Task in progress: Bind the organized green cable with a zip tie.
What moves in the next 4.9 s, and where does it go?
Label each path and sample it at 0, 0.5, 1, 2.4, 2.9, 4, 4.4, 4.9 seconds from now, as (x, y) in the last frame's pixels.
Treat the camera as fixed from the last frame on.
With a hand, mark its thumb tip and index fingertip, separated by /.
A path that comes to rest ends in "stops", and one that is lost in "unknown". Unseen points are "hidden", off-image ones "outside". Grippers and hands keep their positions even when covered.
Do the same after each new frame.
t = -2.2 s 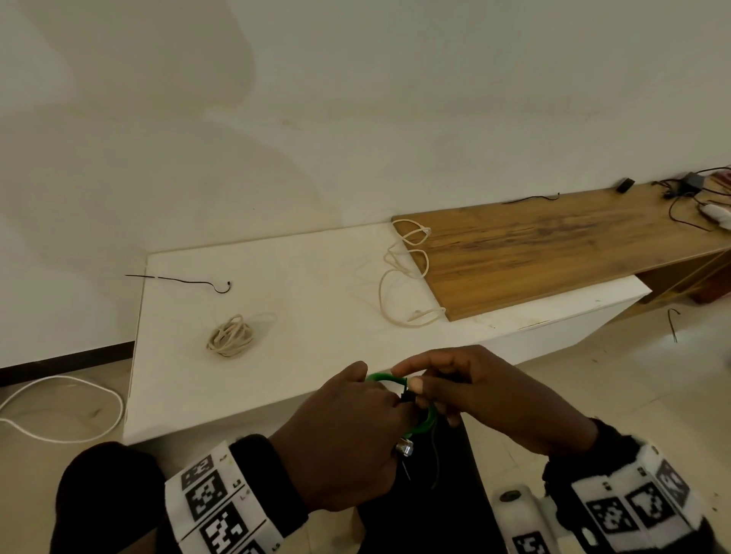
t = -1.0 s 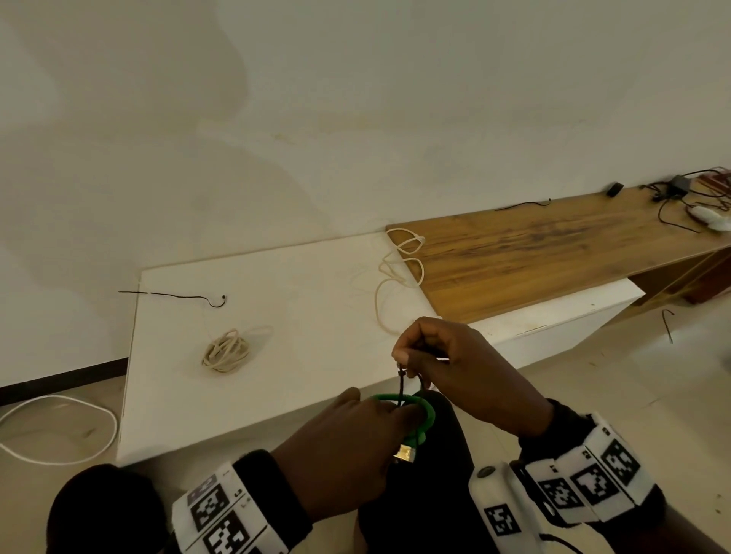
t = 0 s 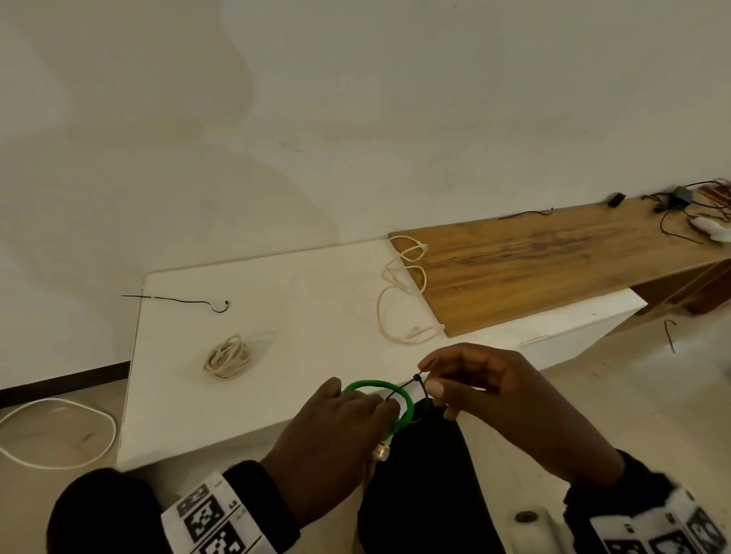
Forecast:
coiled green cable: (396, 404) (397, 409) (393, 407) (369, 405) (403, 433) (394, 410) (402, 411) (404, 412)
black zip tie: (412, 382) (409, 394) (383, 381) (373, 385) (405, 393) (427, 396) (430, 396) (434, 403)
left hand: (356, 438)/(384, 437) (353, 443)/(375, 451) (355, 440)/(374, 447) (385, 450)/(372, 430) (451, 502)/(383, 460) (397, 452)/(382, 447) (424, 437)/(385, 448) (428, 441)/(389, 448)
right hand: (431, 387)/(420, 370) (415, 385)/(413, 365) (419, 383)/(419, 370) (405, 387)/(389, 382) (426, 374)/(412, 366) (437, 401)/(431, 371) (443, 393)/(434, 373) (449, 392)/(435, 371)

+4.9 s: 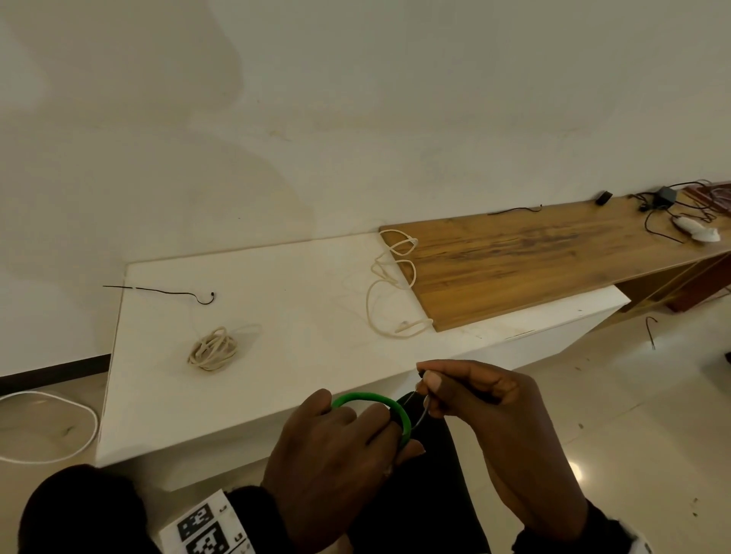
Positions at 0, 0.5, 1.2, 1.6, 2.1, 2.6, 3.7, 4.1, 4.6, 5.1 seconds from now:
coiled green cable: (391, 407) (389, 407) (389, 411) (392, 413) (385, 413) (394, 415) (392, 426) (392, 427) (395, 433) (397, 439)
black zip tie: (420, 397) (419, 396) (419, 395) (424, 399) (419, 403) (418, 405) (379, 398) (370, 391) (372, 404) (374, 398)
left hand: (414, 436)/(375, 443) (410, 431)/(370, 444) (407, 437)/(370, 446) (408, 441)/(372, 448) (408, 441)/(373, 453) (410, 442)/(379, 453) (418, 458)/(386, 438) (420, 472)/(394, 430) (426, 463)/(397, 440) (424, 470)/(399, 442)
right hand: (436, 387)/(422, 366) (427, 382)/(418, 369) (423, 386)/(420, 359) (426, 392)/(433, 355) (422, 399)/(426, 373) (417, 407)/(426, 381) (386, 382)/(381, 391) (376, 366)/(372, 373) (370, 374)/(375, 376) (372, 366)/(372, 372)

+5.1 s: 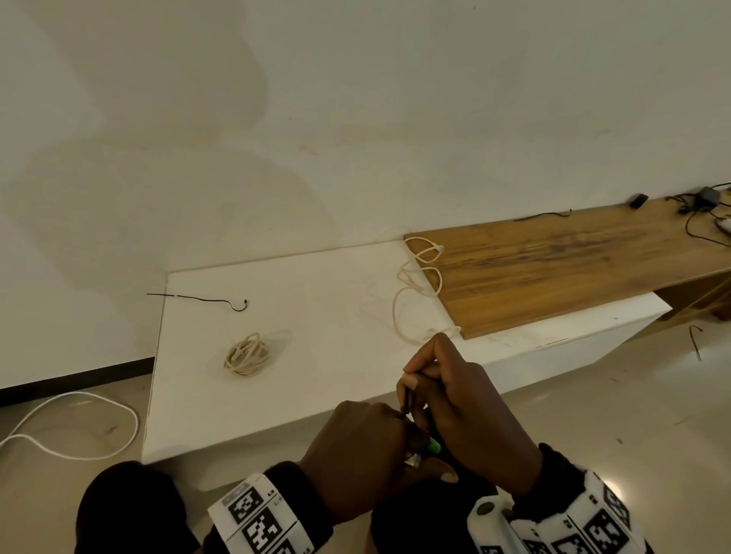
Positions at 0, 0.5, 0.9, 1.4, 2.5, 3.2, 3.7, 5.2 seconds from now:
coiled green cable: (432, 445) (431, 451) (435, 446) (430, 455) (393, 445) (394, 456) (402, 454) (413, 410)
black zip tie: (409, 403) (411, 394) (414, 408) (421, 383) (357, 341) (397, 339) (356, 370) hidden
left hand: (460, 476)/(433, 449) (461, 479)/(442, 449) (469, 475)/(455, 441) (476, 464)/(441, 443) (408, 428)/(415, 422) (366, 429)/(389, 422) (411, 445)/(409, 395) (399, 397)/(433, 376)
right hand: (406, 372)/(407, 378) (399, 407)/(402, 409) (412, 387)/(412, 396) (430, 334)/(434, 341) (400, 446)/(399, 397) (396, 418)/(382, 419) (403, 394)/(385, 418) unknown

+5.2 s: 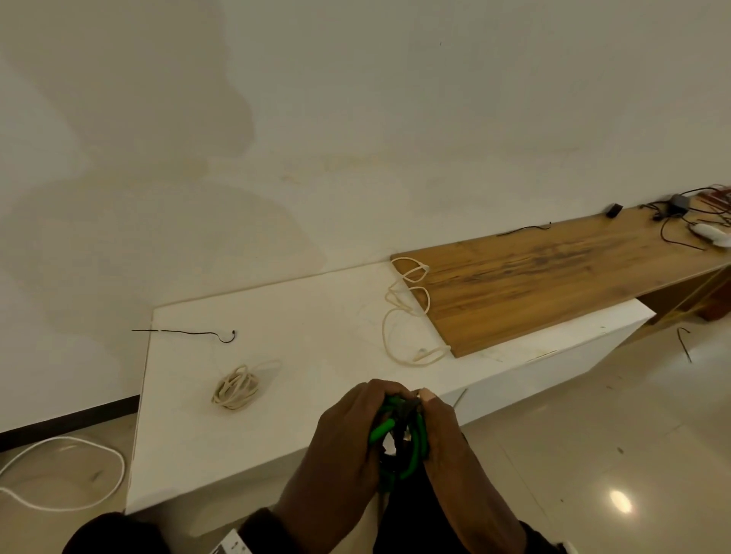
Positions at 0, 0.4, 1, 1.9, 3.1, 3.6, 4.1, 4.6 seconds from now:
coiled green cable: (400, 440) (387, 438) (391, 431) (342, 413) (334, 444) (327, 437) (343, 429) (349, 445)
black zip tie: hidden (396, 411) (387, 427) (375, 449) (368, 452) (367, 463) (390, 442) (386, 369)
left hand: (385, 427)/(418, 402) (404, 421)/(409, 353) (384, 413)/(395, 397) (335, 389)/(347, 371) (335, 417)/(355, 397) (331, 421)/(336, 401) (346, 433)/(359, 415) (349, 439)/(363, 426)

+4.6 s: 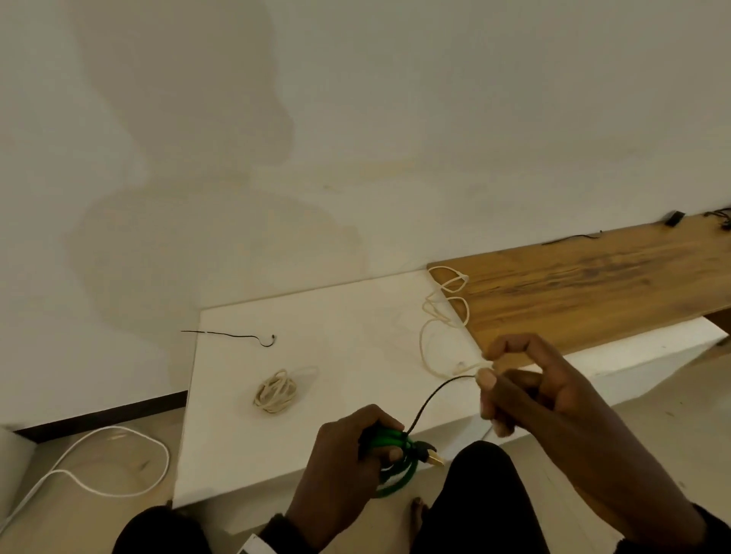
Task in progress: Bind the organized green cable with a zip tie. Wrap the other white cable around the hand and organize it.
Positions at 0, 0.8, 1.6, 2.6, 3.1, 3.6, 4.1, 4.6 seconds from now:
coiled green cable: (392, 460) (325, 353) (317, 362) (312, 369) stops
black zip tie: (440, 387) (324, 410) (358, 420) (372, 453) stops
long white cable: (445, 318) (445, 318) (443, 314) (430, 327) (444, 384) (456, 366) (420, 389) (409, 395)
left hand: (390, 453)/(406, 441) (318, 366)/(335, 347) (337, 388)/(328, 379) (438, 380)/(444, 356) (449, 392)/(460, 426) (423, 323)/(444, 358) (415, 325)/(428, 301) (393, 315)/(417, 323)
right hand: (482, 380)/(482, 357) (341, 385)/(353, 380) (451, 354)/(455, 356) (448, 366)/(442, 356) (464, 354)/(464, 359) (511, 342)/(475, 342) (426, 406)/(406, 412) (415, 413)/(392, 428)

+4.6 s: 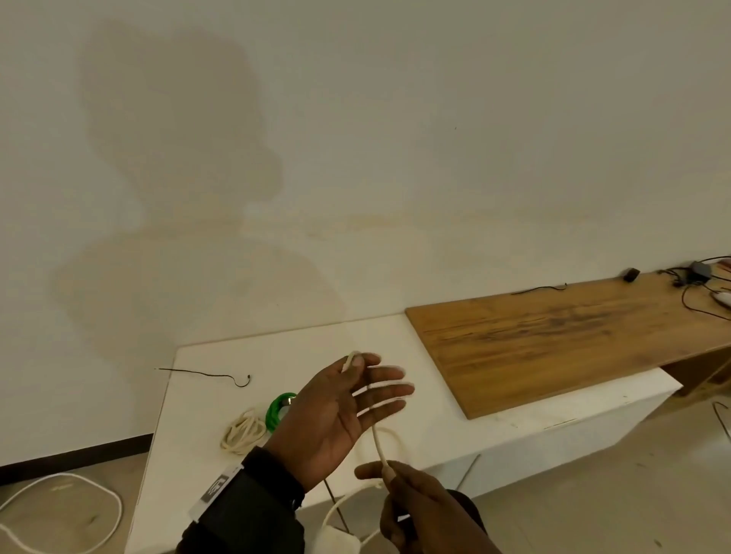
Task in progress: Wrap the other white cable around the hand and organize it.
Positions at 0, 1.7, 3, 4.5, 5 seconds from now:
long white cable: (377, 440) hidden (380, 388) hidden hidden

